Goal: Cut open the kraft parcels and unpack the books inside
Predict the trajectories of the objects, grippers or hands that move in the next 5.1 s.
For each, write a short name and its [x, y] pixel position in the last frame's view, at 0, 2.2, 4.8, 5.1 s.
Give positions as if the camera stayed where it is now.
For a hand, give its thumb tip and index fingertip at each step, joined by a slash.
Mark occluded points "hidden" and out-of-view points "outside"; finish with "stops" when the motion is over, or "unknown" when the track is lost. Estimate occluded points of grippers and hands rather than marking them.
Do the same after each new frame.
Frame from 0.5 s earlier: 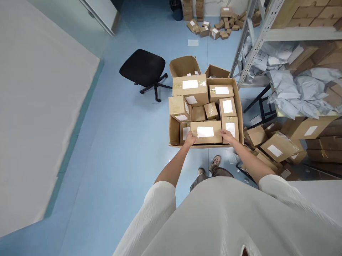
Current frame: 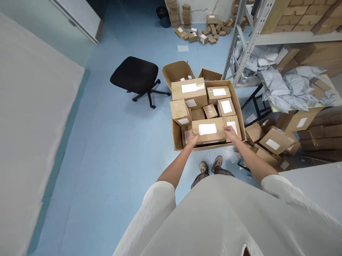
long kraft parcel with white labels: [208, 131] [317, 197] stops
left hand: [200, 136]/[194, 129] [275, 164]/[277, 154] [227, 137]/[223, 129] [227, 136]/[223, 128]
right hand: [223, 131]/[225, 128] [301, 178]/[300, 173] unknown

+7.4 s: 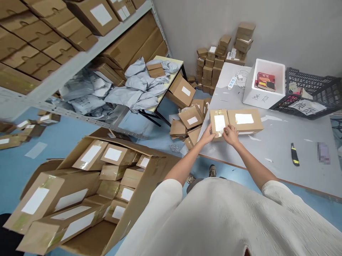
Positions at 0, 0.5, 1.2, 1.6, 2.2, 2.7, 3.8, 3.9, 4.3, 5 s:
small kraft parcel with white label: [64, 226] [64, 226] [64, 226] [64, 226] [65, 227] [65, 223] [172, 157] [181, 153] [201, 145] [211, 128]
left hand: [218, 134]/[214, 123] [199, 139]/[197, 130] [132, 175]/[128, 166] [104, 201]/[98, 195] [67, 243]/[47, 249] [64, 241]/[41, 247] [174, 183]/[160, 169] [183, 181]/[171, 165] [199, 165]/[196, 151] [206, 143]/[206, 133]
right hand: [224, 134]/[223, 130] [204, 136]/[202, 133] [139, 167]/[136, 166] [114, 187]/[111, 189] [85, 219]/[79, 217] [55, 242]/[56, 223] [174, 177]/[177, 158] [184, 174]/[188, 156] [203, 160]/[205, 148] [212, 141]/[214, 131]

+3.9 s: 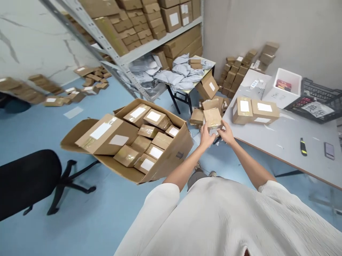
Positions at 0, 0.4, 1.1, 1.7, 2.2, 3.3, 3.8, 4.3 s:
small kraft parcel with white label: [213, 119] [226, 118] [234, 109] [247, 106] [237, 104] [238, 111] [234, 110] [232, 111]
left hand: [214, 134]/[209, 120] [225, 130]/[224, 119] [229, 119]/[231, 111] [241, 115]/[243, 109] [233, 108]/[233, 103] [231, 119]/[232, 115] unknown
right hand: [216, 129]/[219, 119] [228, 127]/[230, 119] [235, 118]/[237, 112] [245, 115]/[248, 111] [239, 115]/[238, 110] [233, 117]/[240, 118] [233, 118]/[236, 116] [236, 121]/[236, 118]

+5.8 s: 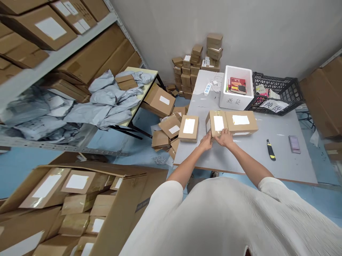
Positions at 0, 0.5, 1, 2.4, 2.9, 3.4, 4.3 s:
long kraft parcel with white labels: [241, 122] [241, 122] [241, 122] [248, 124] [243, 122] [234, 123] [225, 128]
medium kraft parcel with white labels: [216, 124] [222, 124] [214, 126] [206, 126] stops
left hand: [212, 143]/[211, 130] [219, 142]/[216, 131] [210, 143]/[210, 134] [220, 137]/[223, 128] [237, 139]/[240, 130] [236, 141]/[240, 134] [220, 140]/[223, 133]
right hand: [214, 136]/[223, 129] [228, 134]/[229, 129] [223, 136]/[221, 133] [236, 131]/[236, 127] [252, 128]/[257, 124] [243, 126]/[252, 121] [235, 132]/[236, 126]

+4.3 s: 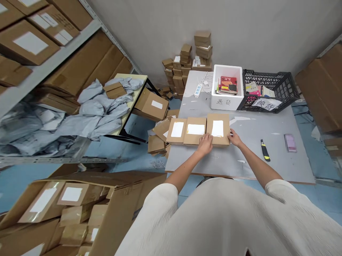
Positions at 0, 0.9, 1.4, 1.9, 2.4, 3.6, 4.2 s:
long kraft parcel with white labels: [218, 129] [243, 135] [250, 135] [250, 136] [252, 138] [250, 139] [250, 135]
left hand: [210, 144]/[214, 137] [246, 156]/[248, 149] [258, 152]/[260, 148] [239, 141]/[239, 133] [244, 137]/[237, 126] [237, 140]/[232, 129] [239, 136]/[231, 126]
right hand: [227, 135]/[228, 128] [258, 139]/[261, 136] [262, 140]/[261, 135] [263, 140]/[262, 135] [265, 140]/[266, 129] [263, 142]/[264, 131] [264, 139]/[268, 127]

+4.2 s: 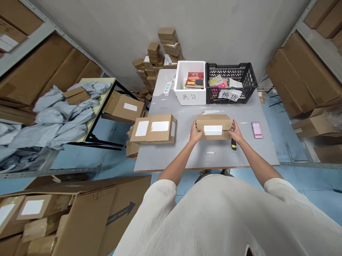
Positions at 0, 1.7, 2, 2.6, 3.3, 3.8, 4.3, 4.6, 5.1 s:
long kraft parcel with white labels: [214, 127] [215, 128] [215, 129] [204, 124] [202, 123] [218, 123] [199, 121] [197, 124] [209, 129]
left hand: [203, 130]/[196, 120] [201, 132]/[197, 125] [201, 134]/[200, 125] [209, 126]/[209, 121] [193, 125]/[194, 117] [210, 126]/[213, 120] [208, 125]/[204, 117] [188, 124]/[187, 118] [195, 132]/[195, 127]
right hand: [226, 130]/[232, 118] [229, 130]/[230, 125] [229, 132]/[230, 126] [218, 126]/[215, 120] [211, 128]/[214, 119] [226, 126]/[230, 119] [215, 125]/[213, 122] [212, 133]/[214, 126] [223, 133]/[225, 125]

